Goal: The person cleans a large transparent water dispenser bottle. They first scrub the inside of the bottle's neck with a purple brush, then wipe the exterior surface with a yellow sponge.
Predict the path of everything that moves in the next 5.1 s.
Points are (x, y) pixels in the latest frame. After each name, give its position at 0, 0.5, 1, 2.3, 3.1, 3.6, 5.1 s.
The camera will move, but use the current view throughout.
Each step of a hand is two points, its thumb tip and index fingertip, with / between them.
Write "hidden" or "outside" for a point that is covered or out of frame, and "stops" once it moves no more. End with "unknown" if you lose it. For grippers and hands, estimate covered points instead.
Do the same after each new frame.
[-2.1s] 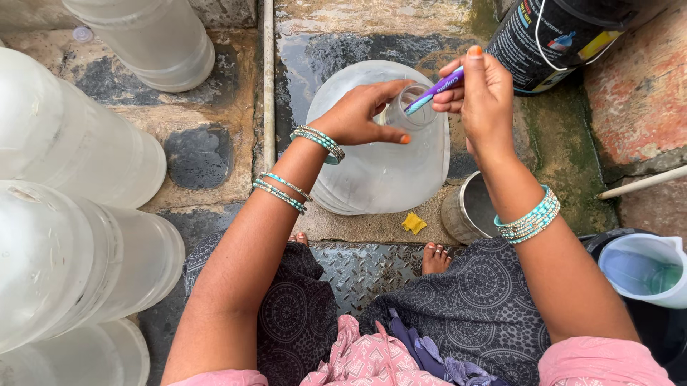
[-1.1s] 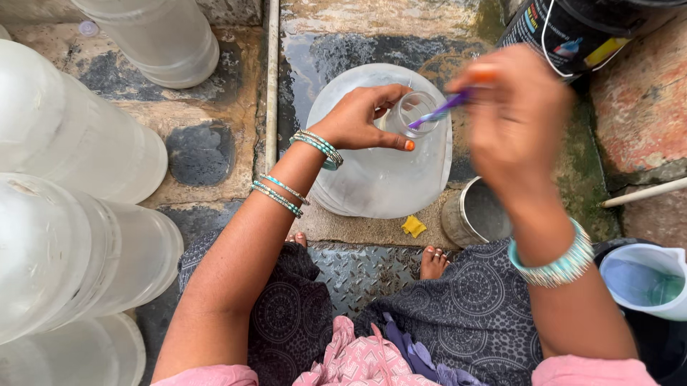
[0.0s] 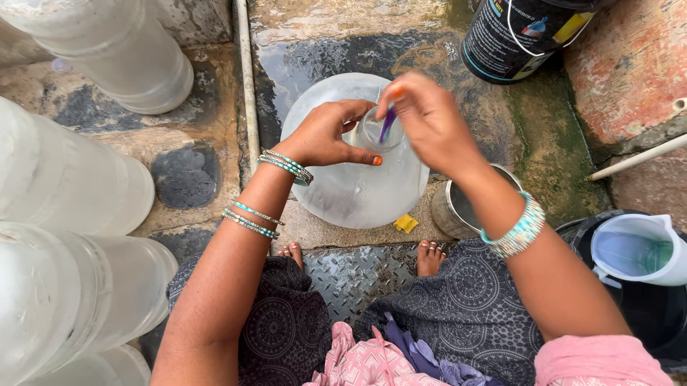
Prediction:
purple toothbrush: (389, 121) (393, 123) (392, 126) (428, 122) (402, 112) (403, 114) hidden
left hand: (377, 166)/(377, 114) (377, 165)/(381, 117) (379, 165)/(384, 111) (376, 170)/(387, 120) (375, 160)/(382, 108) (367, 171)/(388, 111) (370, 178)/(378, 142)
right hand: (396, 87)/(390, 103) (394, 90)/(396, 111) (393, 95)/(390, 114) (465, 92)/(443, 115) (414, 70)/(402, 87) (420, 68)/(407, 86) (363, 137)/(370, 139)

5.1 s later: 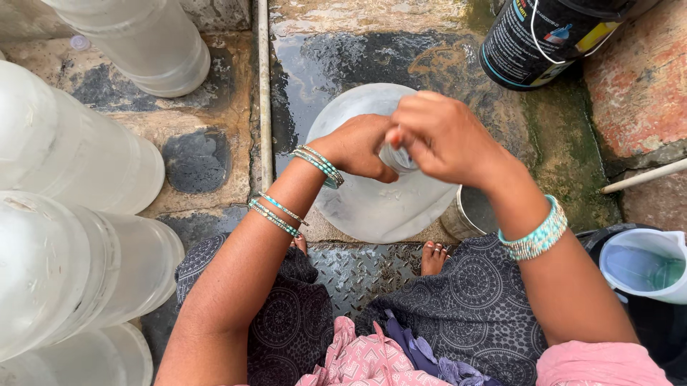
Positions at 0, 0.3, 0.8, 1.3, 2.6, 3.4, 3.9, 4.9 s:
large transparent water bottle: (382, 172) (384, 174) (381, 159) (377, 158) (373, 159) (357, 146) (357, 140) (356, 130)
purple toothbrush: hidden hidden (440, 103) (437, 110) (419, 132) (590, 128) (478, 205) (478, 205)
yellow sponge: (416, 226) (416, 226) (416, 226) (416, 226) (416, 226) (416, 226) (416, 226) (489, 211)
left hand: (390, 179)/(401, 144) (395, 184)/(401, 154) (402, 162)/(416, 108) (391, 159)/(403, 100) (395, 175)/(417, 118) (369, 155)/(377, 104) unknown
right hand: (394, 137)/(401, 140) (394, 139)/(403, 141) (488, 60)/(457, 87) (497, 74)/(462, 94) (441, 98)/(428, 112) (624, 113)/(600, 119) (433, 208)/(438, 205) (494, 219)/(497, 213)

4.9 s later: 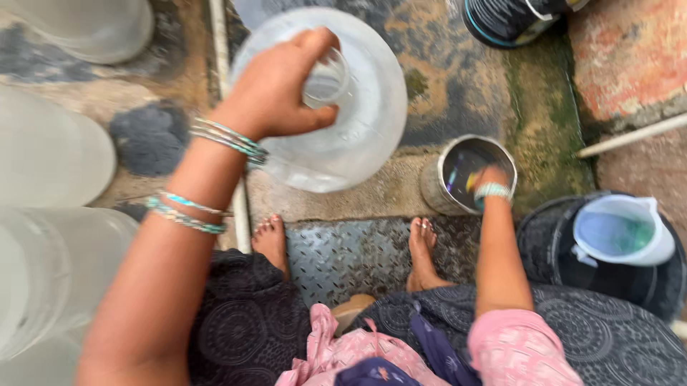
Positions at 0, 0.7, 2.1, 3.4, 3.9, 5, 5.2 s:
large transparent water bottle: (322, 105) (324, 117) (320, 135) (316, 107) (323, 106) (323, 110) (318, 111)
yellow sponge: (473, 180) (470, 74) (263, 186) (259, 127) (374, 63) (388, 65) (414, 116)
left hand: (331, 107)/(331, 49) (363, 97)/(327, 44) (300, 66)/(292, 63) (268, 43)/(263, 38) (266, 39)/(252, 30) (267, 48)/(247, 46) (250, 54)/(233, 49)
right hand: (477, 185)/(481, 178) (467, 89)/(462, 68) (320, 197)/(317, 138) (311, 198)/(297, 126) (388, 112)/(383, 63) (414, 106)/(385, 73) (412, 136)/(406, 115)

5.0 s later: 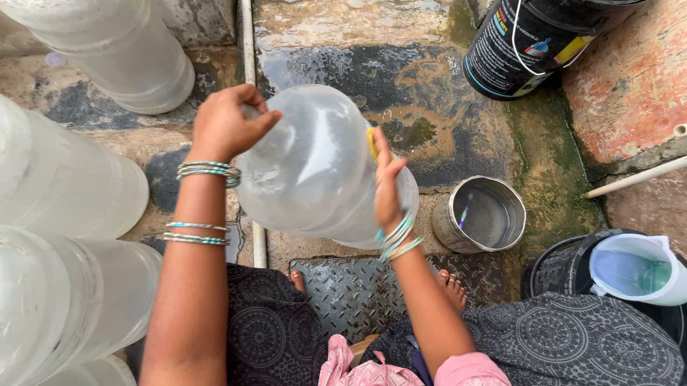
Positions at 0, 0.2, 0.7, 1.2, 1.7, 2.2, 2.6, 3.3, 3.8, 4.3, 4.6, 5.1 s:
large transparent water bottle: (325, 168) (320, 170) (319, 172) (323, 170) (315, 165) (310, 163) (310, 158) (315, 161) (313, 159) (313, 166) stops
yellow sponge: (372, 143) (401, 177) (368, 143) (387, 162) (404, 179) (412, 183) (339, 169) (400, 215) (375, 162) (370, 164) (353, 135) (358, 151)
left hand: (278, 120)/(262, 118) (263, 124)/(249, 120) (252, 132)/(240, 127) (253, 124)/(240, 119) (243, 126)/(229, 122) (225, 126)/(212, 127) (224, 122)/(212, 123) (231, 114)/(221, 115) (229, 118)/(216, 114) (230, 118)/(217, 115) (234, 122)/(221, 119) (237, 120)/(224, 118)
right hand: (404, 166)/(380, 135) (408, 188)/(403, 168) (393, 152)/(374, 139) (438, 184)/(414, 190) (401, 182)/(400, 172) (389, 202)/(413, 179) (347, 221)/(354, 172) (444, 201)/(400, 202) (377, 189)/(382, 160) (369, 192)/(377, 160) (358, 153)/(358, 132) (362, 171)/(360, 144)

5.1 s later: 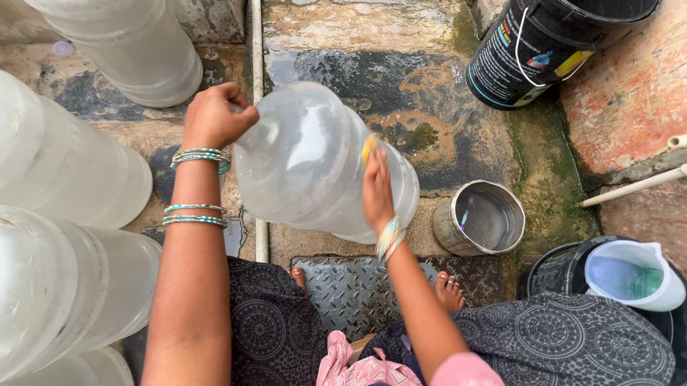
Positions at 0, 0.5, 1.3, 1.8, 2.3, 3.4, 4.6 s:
large transparent water bottle: (322, 163) (326, 160) (317, 155) (323, 162) (324, 182) (333, 164) (333, 155)
yellow sponge: (369, 148) (311, 212) (308, 168) (313, 174) hidden (328, 207) (390, 149)
left hand: (253, 113)/(240, 110) (254, 107)/(243, 108) (275, 103)/(261, 92) (309, 103)/(294, 103) (304, 96)/(298, 100) (287, 87)/(275, 86) (276, 92)/(266, 89)
right hand: (373, 167)/(371, 142) (296, 259)/(313, 206) (289, 212)/(298, 164) (274, 233)/(300, 164) (304, 165)/(312, 97) (297, 251)/(324, 204) (367, 191)/(391, 152)

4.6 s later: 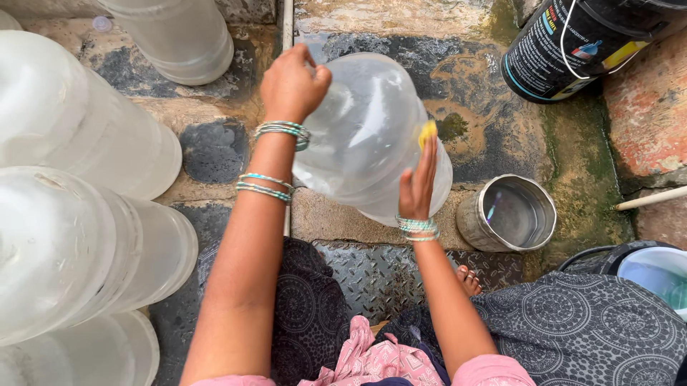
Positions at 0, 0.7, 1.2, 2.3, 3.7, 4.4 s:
yellow sponge: (427, 134) (433, 159) (438, 152) (414, 154) hidden (435, 157)
left hand: (318, 70)/(308, 67) (320, 92)/(293, 71) (304, 97)/(285, 78) (287, 95)/(270, 85) (291, 89)/(273, 81) (281, 85)/(258, 80)
right hand: (402, 174)/(426, 138) (447, 159)/(431, 150) (445, 151)/(431, 141) (400, 177)/(406, 153) (455, 194)/(434, 191) (418, 176)/(432, 155)

